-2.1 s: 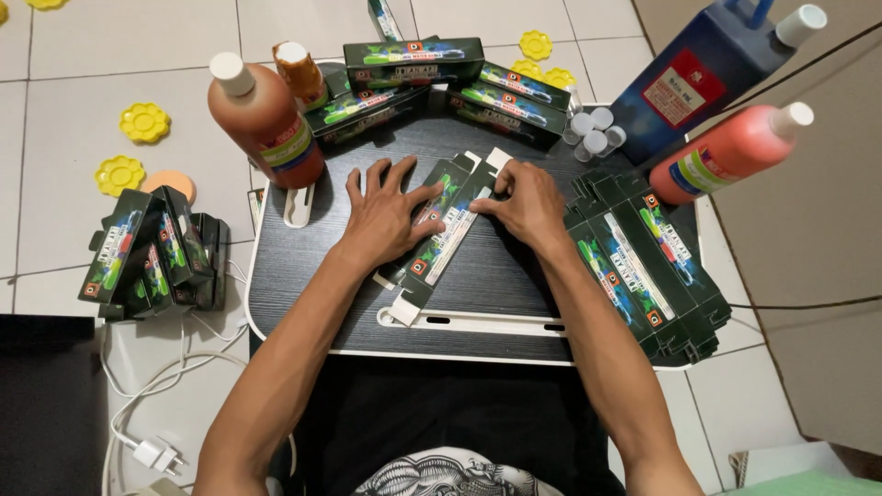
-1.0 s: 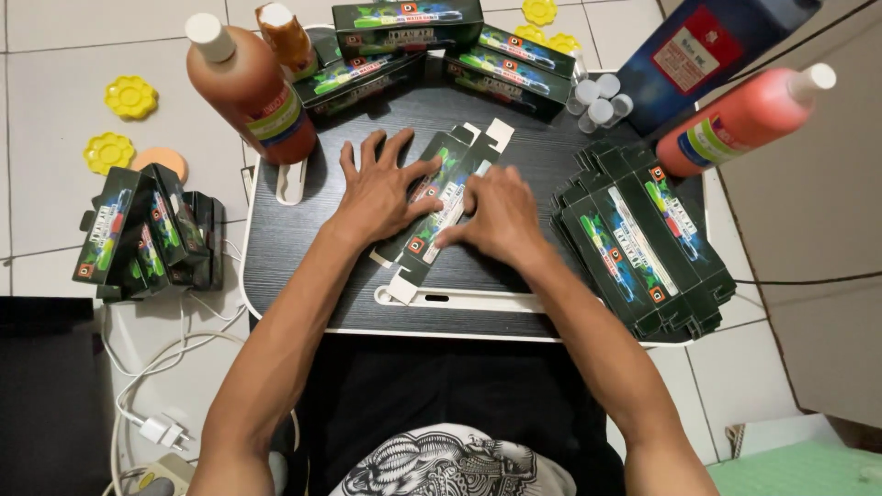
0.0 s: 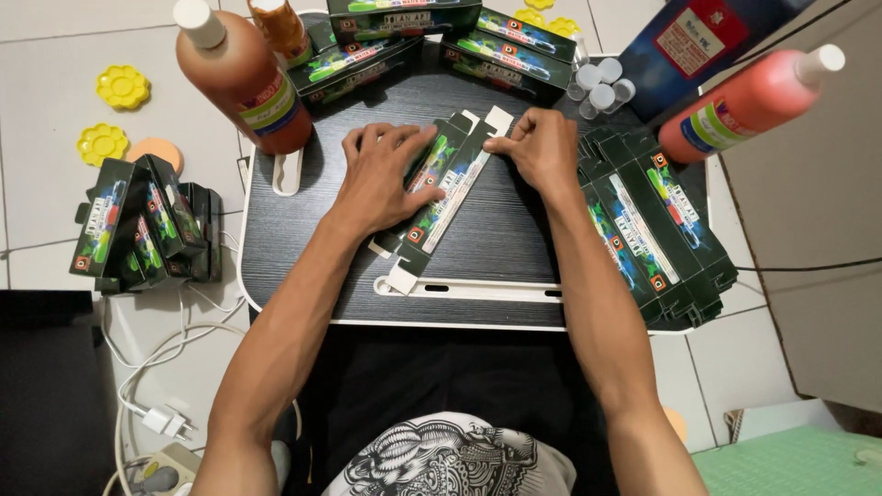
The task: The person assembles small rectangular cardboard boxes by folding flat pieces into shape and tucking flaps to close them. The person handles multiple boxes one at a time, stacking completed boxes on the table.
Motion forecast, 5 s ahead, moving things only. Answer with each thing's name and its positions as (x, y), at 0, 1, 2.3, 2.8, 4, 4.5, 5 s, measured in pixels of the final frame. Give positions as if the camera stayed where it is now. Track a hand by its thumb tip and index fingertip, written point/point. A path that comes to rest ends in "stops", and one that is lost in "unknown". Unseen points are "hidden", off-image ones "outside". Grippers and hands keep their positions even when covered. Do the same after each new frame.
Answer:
dark green printed cardboard box blank with white inside: (436, 197) (435, 186) (437, 150) (432, 152) (430, 149) (430, 173) (430, 176)
left hand: (441, 196)/(436, 131) (443, 157)/(393, 91) (440, 206)/(436, 197) (438, 211)/(437, 195) (437, 174)/(439, 154) (444, 191)/(431, 174) (445, 197)/(441, 178)
right hand: (486, 146)/(511, 143) (481, 174)/(464, 142) (464, 150)/(463, 151) (463, 142)/(504, 111) (457, 162)/(489, 124) (454, 186)/(489, 166) (457, 187)/(493, 165)

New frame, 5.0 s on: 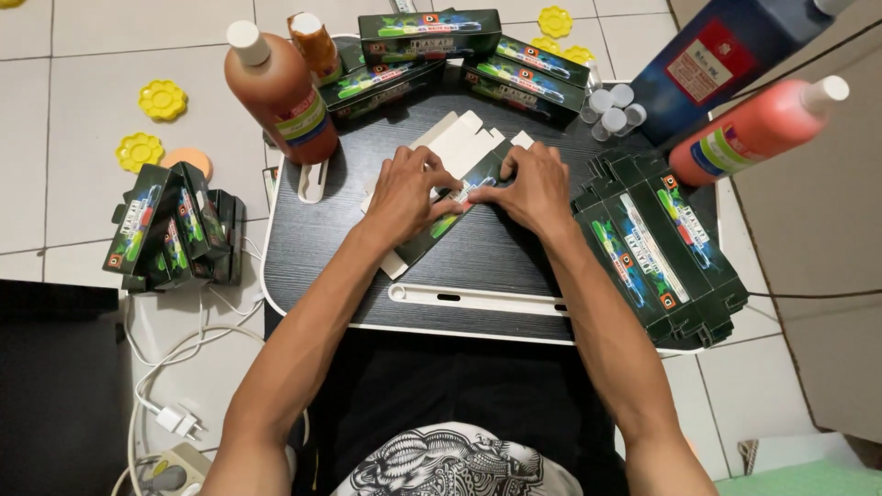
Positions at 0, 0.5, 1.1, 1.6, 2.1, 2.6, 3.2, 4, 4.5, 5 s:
dark green printed cardboard box blank with white inside: (446, 189) (451, 192) (452, 189) (452, 190) (450, 191) (451, 190) (446, 160) (443, 163) (440, 165) (435, 138)
left hand: (460, 209)/(456, 191) (453, 205)/(454, 199) (451, 204)/(455, 192) (445, 208)/(446, 206) (449, 207)/(454, 196) (470, 229)/(454, 173) (459, 186)/(477, 162) (459, 191)/(458, 170) (462, 194)/(458, 190) (448, 179)/(450, 182)
right hand: (472, 200)/(507, 181) (499, 165)/(523, 165) (460, 224)/(493, 201) (417, 264)/(452, 227) (491, 191)/(530, 171) (500, 180)/(530, 158) (486, 179)/(485, 170) (486, 188)/(484, 181) (480, 185)/(480, 179) (514, 139)/(561, 107)

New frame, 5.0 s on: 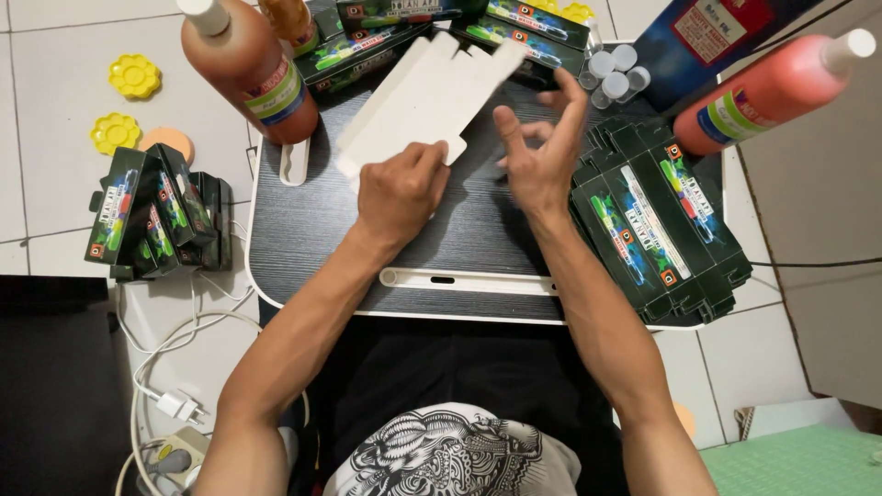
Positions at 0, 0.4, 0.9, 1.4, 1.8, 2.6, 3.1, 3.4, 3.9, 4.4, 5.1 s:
dark green printed cardboard box blank with white inside: (420, 110) (482, 120) (485, 138) (473, 118) (473, 133) (458, 170) (452, 181) (450, 185) (451, 185) (452, 185) (456, 191)
left hand: (436, 155)/(438, 159) (443, 135)/(424, 93) (425, 130)/(425, 105) (439, 133)/(423, 111) (457, 167)/(480, 170) (432, 152)/(410, 107) (433, 157)/(434, 113) (432, 160)/(443, 131) (440, 158)/(434, 118) (430, 169)/(406, 137) (418, 150)/(419, 154)
right hand: (505, 110)/(557, 72) (509, 120)/(511, 106) (501, 114)/(504, 111) (500, 109)/(513, 96) (637, 74)/(545, 56) (511, 149)/(527, 98) (474, 162)/(465, 120) (470, 164)/(463, 129) (471, 162)/(467, 127) (473, 163)/(482, 114) (494, 141)/(492, 144)

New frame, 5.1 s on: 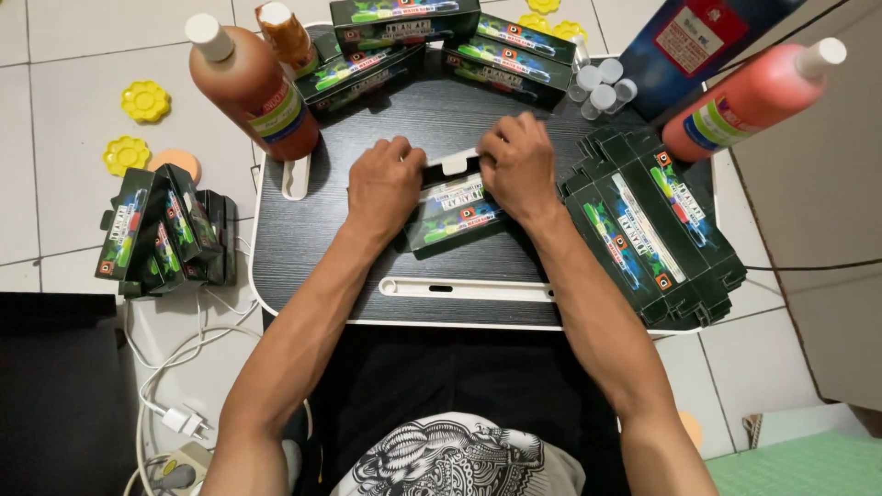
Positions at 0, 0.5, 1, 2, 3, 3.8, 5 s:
dark green printed cardboard box blank with white inside: (452, 201) (449, 198) (454, 193) (451, 196) (452, 183) (450, 181) (442, 173)
left hand: (414, 163)/(415, 167) (441, 181)/(447, 160) (442, 188)/(405, 181) (430, 190)/(414, 158) (436, 214)/(438, 167) (422, 210)/(400, 175) (412, 163)/(372, 119)
right hand: (487, 152)/(485, 155) (471, 178)/(450, 165) (477, 177)/(487, 150) (486, 157)/(488, 150) (485, 190)/(460, 163) (496, 182)/(486, 159) (504, 133)/(507, 126)

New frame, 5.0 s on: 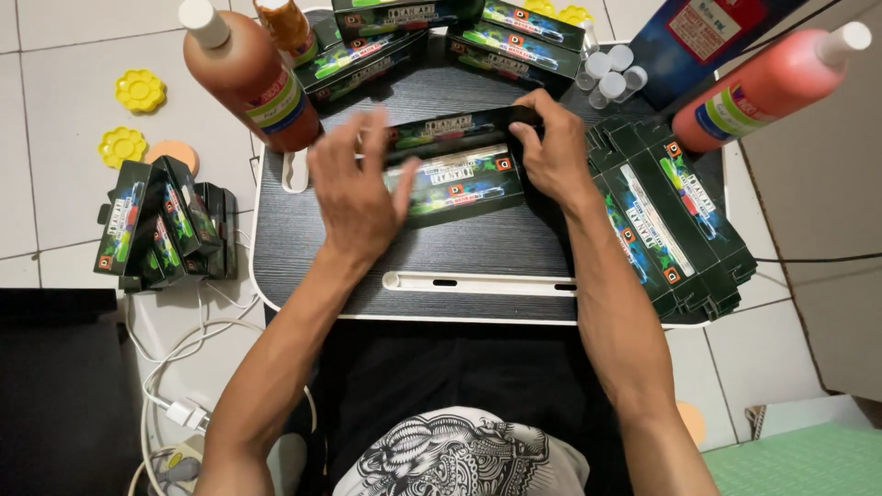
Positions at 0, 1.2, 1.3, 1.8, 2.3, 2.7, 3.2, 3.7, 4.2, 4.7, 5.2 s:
dark green printed cardboard box blank with white inside: (448, 165) (429, 154) (423, 148) (418, 144) (420, 145) (416, 142) (433, 144) stops
left hand: (418, 155)/(378, 111) (445, 196)/(440, 199) (445, 197)/(442, 195) (460, 198)/(451, 193) (419, 218)/(382, 204) (441, 224)/(423, 176) (445, 178)/(437, 159) (435, 193)/(411, 166) (407, 218)/(382, 176) (405, 224)/(384, 174) (445, 201)/(429, 165)
right hand: (513, 124)/(515, 116) (487, 148)/(502, 125) (468, 206)/(473, 168) (469, 187)/(484, 176) (491, 182)/(518, 152) (495, 177)/(498, 167) (483, 137)/(495, 120) (456, 179)/(478, 122) (498, 160)/(517, 123) (510, 152)/(525, 127) (508, 153)/(523, 130)

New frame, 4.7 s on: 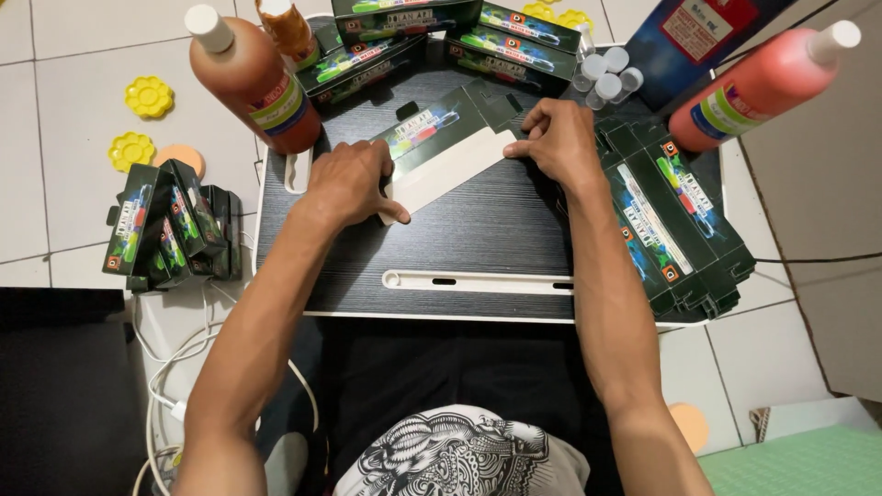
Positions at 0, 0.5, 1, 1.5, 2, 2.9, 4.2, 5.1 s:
dark green printed cardboard box blank with white inside: (438, 147) (435, 147) (467, 119) (477, 149) (476, 173) (483, 186) (475, 171) (475, 179)
left hand: (404, 224)/(384, 176) (444, 202)/(428, 167) (427, 134)/(399, 124) (458, 169)/(435, 123) (457, 158)/(446, 127) (426, 133)/(429, 109) (427, 125)/(421, 115) (411, 123)/(401, 98)
right hand: (508, 154)/(523, 129) (506, 155)/(520, 132) (515, 93)/(524, 65) (480, 129)/(492, 117) (456, 140)/(477, 124) (491, 145)/(501, 142) (487, 127)/(503, 131) (484, 138)/(495, 134)

